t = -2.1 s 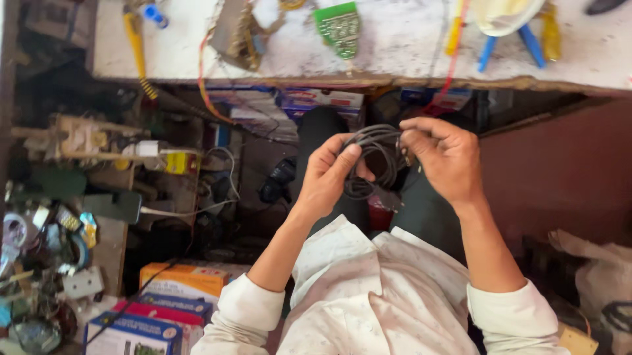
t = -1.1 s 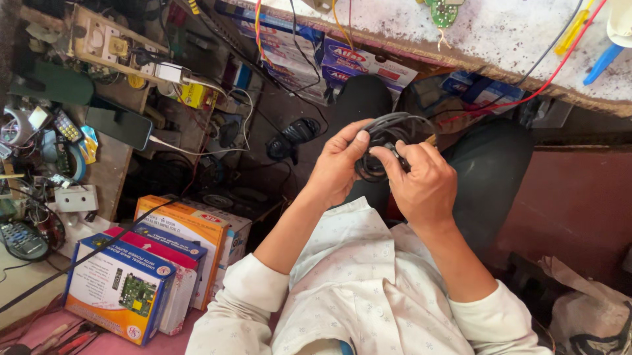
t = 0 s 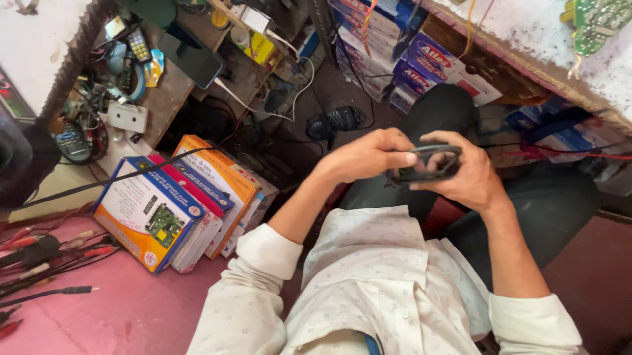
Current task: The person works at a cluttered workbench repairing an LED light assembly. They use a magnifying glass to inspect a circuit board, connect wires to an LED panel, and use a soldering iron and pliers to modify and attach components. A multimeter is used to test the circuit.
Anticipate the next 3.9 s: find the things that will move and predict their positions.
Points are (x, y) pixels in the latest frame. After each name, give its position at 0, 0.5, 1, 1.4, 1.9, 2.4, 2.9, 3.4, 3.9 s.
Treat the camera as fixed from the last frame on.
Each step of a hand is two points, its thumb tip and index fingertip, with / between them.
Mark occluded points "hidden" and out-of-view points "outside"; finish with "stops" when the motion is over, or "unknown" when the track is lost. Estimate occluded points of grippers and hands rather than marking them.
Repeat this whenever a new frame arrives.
dark power cord with yellow-taped end: (425, 165) (423, 156) (434, 142) (415, 149) (404, 175) (397, 185) (407, 190) (370, 149) (349, 106)
left hand: (412, 158)/(416, 163) (376, 130)/(348, 96) (421, 161)/(410, 143) (410, 148)/(395, 110) (417, 154)/(410, 146) (403, 165)/(406, 155) (374, 171)/(392, 169) (342, 146)/(348, 137) (325, 117)/(329, 101)
right hand: (415, 177)/(428, 140) (440, 139)/(438, 157) (446, 147)/(440, 161) (406, 169)/(416, 156) (422, 157)/(428, 141) (433, 172)/(434, 172) (520, 169)/(504, 174) (547, 211)/(525, 206) (558, 259)/(542, 239)

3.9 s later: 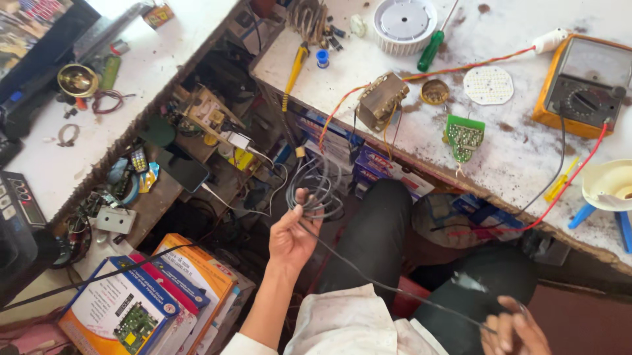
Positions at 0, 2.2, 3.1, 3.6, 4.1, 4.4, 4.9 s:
dark power cord with yellow-taped end: (316, 192) (251, 194) (260, 225) (245, 209) (369, 247) (446, 198) (447, 186)
left hand: (296, 203)/(299, 190) (171, 176)/(181, 178) (8, 136)/(14, 130) (215, 217)/(233, 217) (374, 220)/(384, 223) (438, 202)/(444, 205) (441, 194)/(444, 183)

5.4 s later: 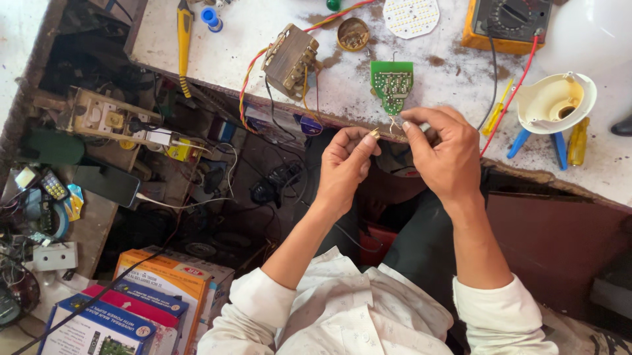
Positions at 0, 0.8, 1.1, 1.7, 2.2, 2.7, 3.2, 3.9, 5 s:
dark power cord with yellow-taped end: (375, 134) (372, 136) (385, 135) (369, 121) (282, 158) (281, 172) (270, 170) (249, 173) (352, 181)
small green circuit board: (392, 85) (392, 85) (389, 91) (394, 109) (316, 160) (308, 182) (296, 177) (284, 188) (371, 200)
blue-handled wire stripper pliers: hidden hidden hidden hidden hidden outside outside (362, 117) (426, 199)
left hand: (369, 139)/(369, 136) (386, 128)/(383, 122) (391, 132)/(400, 110) (385, 109)/(382, 101) (303, 152)/(304, 145) (293, 165)/(294, 167) (282, 164)/(284, 167) (266, 167)/(270, 167) (366, 177)/(362, 177)
right hand: (407, 125)/(405, 117) (406, 129)/(410, 126) (415, 122)/(417, 116) (528, 156)/(530, 159) (340, 66)/(344, 64) outside outside (399, 124)/(394, 106) (420, 216)/(404, 180)

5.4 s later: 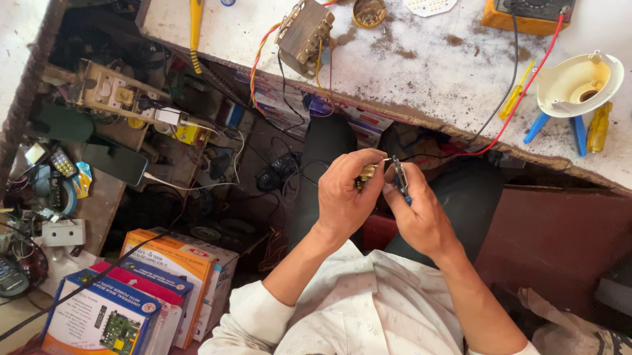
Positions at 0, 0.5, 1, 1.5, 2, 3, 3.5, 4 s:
dark power cord with yellow-taped end: (367, 172) (378, 176) (379, 174) (380, 174) (379, 174) (373, 168) (310, 173) (361, 169)
small green circuit board: (360, 183) (369, 186) (371, 185) (372, 185) (370, 195) (365, 213) hidden hidden
blue-handled wire stripper pliers: (400, 178) (397, 180) (398, 181) (400, 183) (401, 185) (400, 189) (401, 183) (478, 169)
left hand: (382, 165)/(379, 157) (389, 170)/(387, 162) (390, 172)/(389, 163) (392, 172)/(390, 163) (385, 172)/(387, 165) (386, 172)/(387, 175) (388, 178)/(393, 159) (363, 168)/(365, 163)
right hand: (387, 187)/(388, 176) (383, 185)/(388, 179) (385, 185)/(388, 183) (388, 184)/(388, 185) (390, 185)/(394, 185) (391, 189)/(397, 188) (390, 185)/(388, 191) (453, 160)/(447, 166)

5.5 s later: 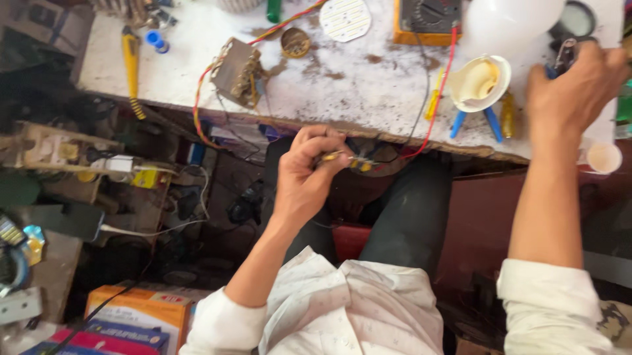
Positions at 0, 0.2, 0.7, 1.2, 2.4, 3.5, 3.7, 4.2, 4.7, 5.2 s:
dark power cord with yellow-taped end: (332, 156) (334, 153) (323, 185) (308, 147) (311, 155) (329, 167) (332, 169) (337, 171) (339, 171) (331, 164)
small green circuit board: (362, 164) (364, 167) (356, 188) (372, 151) (353, 171) (381, 169) (379, 174) (379, 178) (375, 177) (358, 182)
blue-handled wire stripper pliers: (563, 59) (548, 71) stops
left hand: (347, 158)/(346, 152) (352, 155)/(351, 149) (343, 189)/(341, 189) (321, 151)/(324, 146) (332, 153)/(328, 154) (326, 173)/(332, 170) (328, 174)/(334, 170) (318, 182)/(339, 167) (325, 176)/(338, 164) (327, 170)/(331, 160)
right hand: (550, 80)/(577, 62) (539, 94)/(545, 88) (346, 203)/(342, 172) (358, 161)/(358, 135) (346, 170)/(346, 151) (357, 166)/(359, 164) (354, 170)/(357, 168) (355, 175)/(358, 169) (352, 173)/(354, 165) (352, 162)/(355, 152)

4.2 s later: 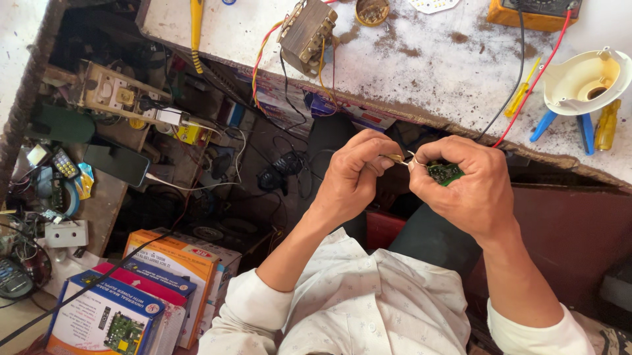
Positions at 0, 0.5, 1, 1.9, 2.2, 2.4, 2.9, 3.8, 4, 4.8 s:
dark power cord with yellow-taped end: (395, 158) (396, 158) (389, 149) (393, 152) (393, 156) (393, 159) (393, 157) (408, 67) (404, 54) (401, 53)
small green circuit board: (444, 173) (437, 171) (417, 173) (437, 170) (431, 171) (428, 173) hidden hidden hidden (437, 45)
left hand: (370, 166)/(398, 154) (379, 161)/(398, 150) (383, 155)/(390, 144) (386, 157)/(394, 145) (384, 160)/(395, 148) (382, 161)/(396, 151) (382, 160)/(394, 149) (401, 71)/(409, 64) (404, 56)/(409, 47) (398, 60)/(397, 50)
right hand: (416, 165)/(420, 159) (411, 163)/(415, 153) (414, 150)/(420, 140) (415, 159)/(419, 153) (410, 164)/(413, 156) (409, 167)/(411, 157) (406, 166)/(407, 154) (428, 71)/(426, 56) (425, 51)/(418, 43) (422, 53)/(421, 46)

